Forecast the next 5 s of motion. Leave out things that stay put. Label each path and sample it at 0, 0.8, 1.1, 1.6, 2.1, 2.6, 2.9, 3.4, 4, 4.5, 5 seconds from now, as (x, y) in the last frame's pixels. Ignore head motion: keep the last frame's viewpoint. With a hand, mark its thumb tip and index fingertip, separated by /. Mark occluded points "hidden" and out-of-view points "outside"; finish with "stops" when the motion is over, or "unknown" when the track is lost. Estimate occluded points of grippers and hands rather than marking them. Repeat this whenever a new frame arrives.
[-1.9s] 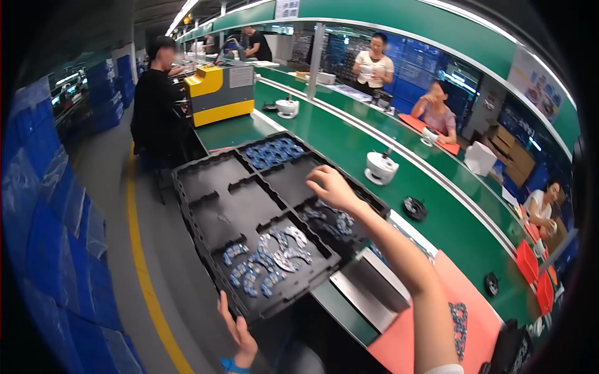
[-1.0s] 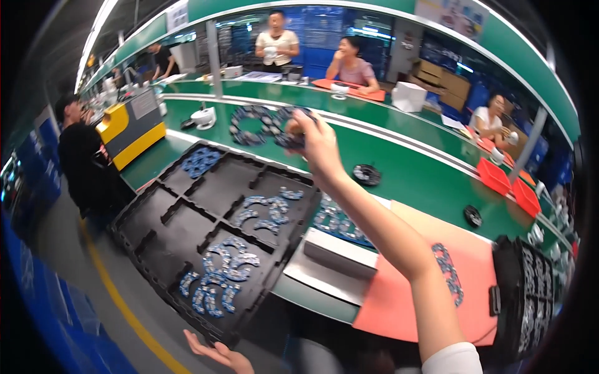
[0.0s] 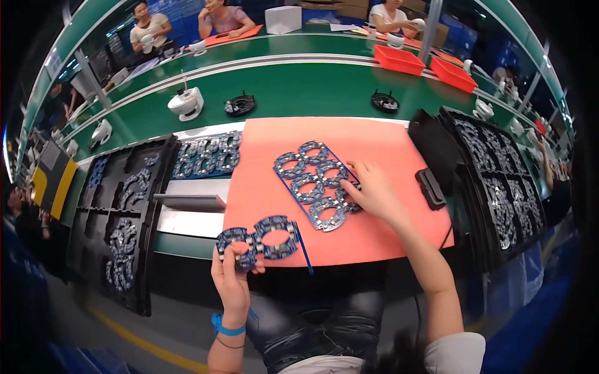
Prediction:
two-ring blue circuit board panel: (257, 243) (246, 214) (258, 198) (276, 190) (268, 204) (267, 205) (263, 208) stops
six-ring blue circuit board panel: (317, 184) (378, 152) (432, 150) (423, 147) stops
left hand: (228, 247)/(236, 248) (233, 233)/(233, 221) (243, 217)/(242, 208) (257, 197)/(259, 192) (270, 203)/(259, 185) (275, 207)/(255, 185) (274, 212)/(264, 183) stops
right hand: (344, 181)/(351, 166) (407, 142)/(409, 136) (457, 149)/(457, 143) (296, 169)/(291, 162) (288, 189)/(286, 185) (284, 191)/(275, 183) (285, 188)/(280, 182) (286, 189)/(283, 183) (295, 198)/(294, 192) (293, 203)/(295, 193) (286, 208)/(281, 201)

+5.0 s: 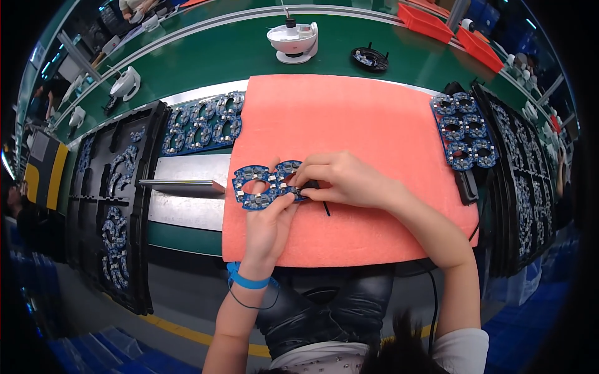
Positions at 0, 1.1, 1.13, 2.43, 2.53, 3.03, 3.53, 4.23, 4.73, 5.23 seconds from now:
left hand: (291, 196)/(277, 160) (293, 195)/(279, 159) (293, 195)/(279, 159) (296, 192)/(287, 168) (296, 190)/(287, 166) (295, 191)/(283, 163) (294, 189)/(283, 166) (292, 188)/(278, 162) (284, 191)/(266, 153) (287, 185)/(267, 146)
right hand: (308, 194)/(302, 184) (294, 186)/(290, 175) (294, 188)/(291, 176) (288, 175)/(285, 169) (287, 179)/(285, 174) (271, 178)/(268, 169) (252, 187)/(248, 177) (260, 190)/(258, 180) (314, 156)/(311, 149) (316, 152)/(312, 155)

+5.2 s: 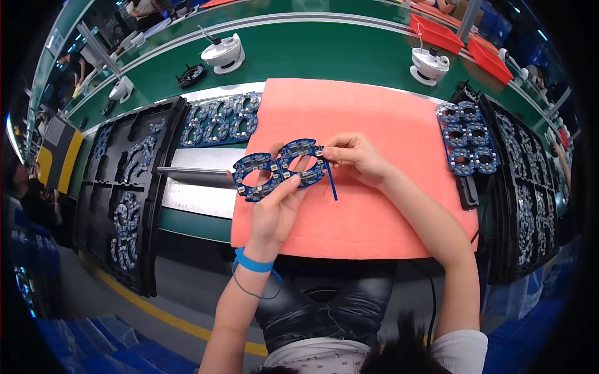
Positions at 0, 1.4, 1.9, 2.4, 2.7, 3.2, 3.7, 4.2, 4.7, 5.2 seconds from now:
two-ring blue circuit board panel: (279, 170) (259, 169) (294, 152) (294, 138) (287, 149) (236, 95) (197, 142) (215, 119) (153, 211) (188, 220)
left hand: (295, 179)/(279, 143) (283, 179)/(286, 165) (309, 168)/(308, 149) (278, 151)/(279, 137) (267, 158)/(270, 145) (272, 188)/(271, 173) (292, 204)/(294, 186) (279, 190)/(281, 182) (168, 233)/(165, 222) (198, 245)/(194, 232)
right hand: (324, 151)/(320, 154) (275, 178)/(275, 171) (341, 130)/(341, 131) (332, 134)/(329, 135) (315, 121)/(310, 117) (241, 114)/(245, 108) (210, 158)/(214, 140) (218, 132)/(224, 128) (215, 179)/(203, 171) (312, 144)/(305, 135)

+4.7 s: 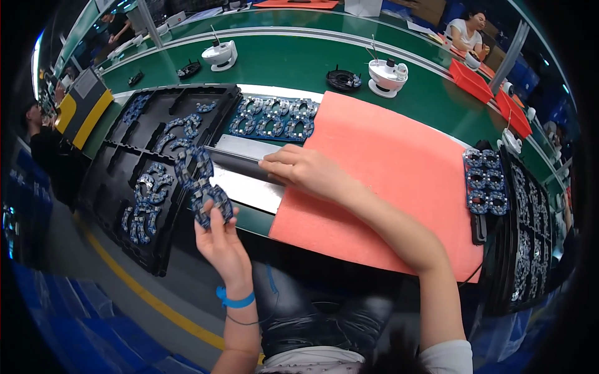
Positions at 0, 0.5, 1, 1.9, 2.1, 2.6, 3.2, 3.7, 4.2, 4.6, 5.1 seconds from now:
two-ring blue circuit board panel: (203, 186) (239, 203) (299, 172) (284, 171) (296, 172) (290, 172) (300, 169) stops
thin blue circuit board edge strip: hidden (344, 145) (370, 181) (339, 173) (347, 190) (362, 192) (353, 199) (344, 206) (339, 211) (338, 217) (324, 248)
left hand: (215, 211)/(212, 200) (244, 230)/(241, 217) (303, 199)/(299, 184) (297, 200)/(286, 183) (304, 199)/(295, 182) (298, 201)/(292, 183) (305, 199)/(300, 183) stops
right hand: (276, 171)/(267, 161) (368, 162)/(364, 153) (386, 186)/(382, 180) (360, 180)/(354, 175) (365, 190)/(359, 186) (374, 205)/(372, 197) (372, 210)/(368, 205) (365, 217)/(362, 211) (362, 221)/(358, 215) (359, 228)/(356, 222) (349, 256)/(345, 249)

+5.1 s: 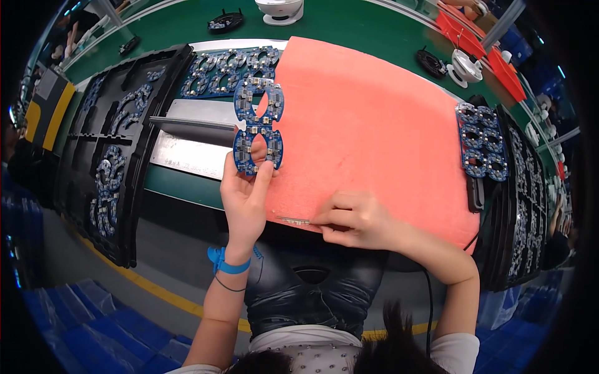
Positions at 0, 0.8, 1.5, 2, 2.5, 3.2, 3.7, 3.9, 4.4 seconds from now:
two-ring blue circuit board panel: (258, 125) (254, 128) (288, 156) hidden hidden hidden hidden hidden hidden
ring-shaped blue circuit board: hidden hidden hidden (278, 130) (203, 118) (144, 70) (121, 69) stops
ring-shaped blue circuit board: hidden hidden hidden (289, 198) (190, 264) (172, 223) (162, 188) (159, 187) (139, 162)
crescent-shaped blue circuit board: hidden hidden hidden hidden (174, 216) (159, 182) (146, 152) (127, 91) hidden
left hand: (269, 163)/(259, 143) (264, 166)/(253, 144) (263, 185)/(267, 161) (286, 160)/(281, 141) (172, 226)/(187, 233) (158, 191)/(171, 192) (148, 158)/(160, 166) (143, 160)/(157, 169) (127, 168)/(131, 160)
right hand: (326, 228)/(320, 221) (282, 231)/(287, 222) (301, 104)/(297, 114) (306, 110)/(296, 115) (211, 111)/(214, 128) (143, 86)/(147, 79) (131, 138)/(128, 143) (124, 88)/(123, 86) (136, 85)/(145, 87)

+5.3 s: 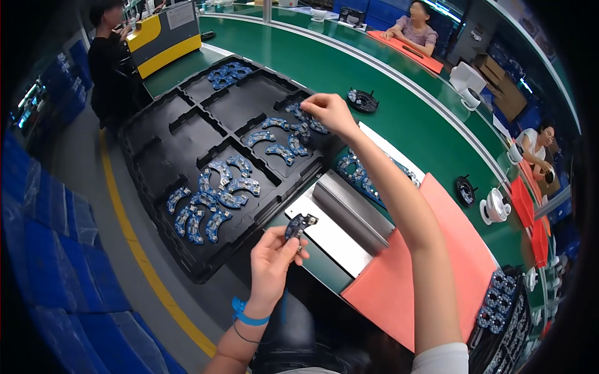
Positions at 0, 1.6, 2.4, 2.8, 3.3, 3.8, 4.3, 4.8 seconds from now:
six-ring blue circuit board panel: (497, 301) (497, 301) (497, 301) (492, 292) (409, 283) (390, 283) stops
ring-shaped blue circuit board: (299, 225) (316, 140) hidden hidden hidden hidden hidden hidden
left hand: (293, 239)/(296, 231) (339, 253)/(337, 239) (317, 253)/(318, 243) (380, 286)/(385, 274) (393, 242)/(416, 242) (390, 239)/(404, 240) (393, 241)/(417, 252) (395, 239)/(419, 250)
right hand: (302, 106)/(304, 106) (321, 135)/(325, 130) (480, 245)/(483, 240) (500, 307)/(504, 308) (445, 299)/(440, 299) (413, 250)/(414, 243) (423, 253)/(425, 247) (424, 260)/(425, 256)

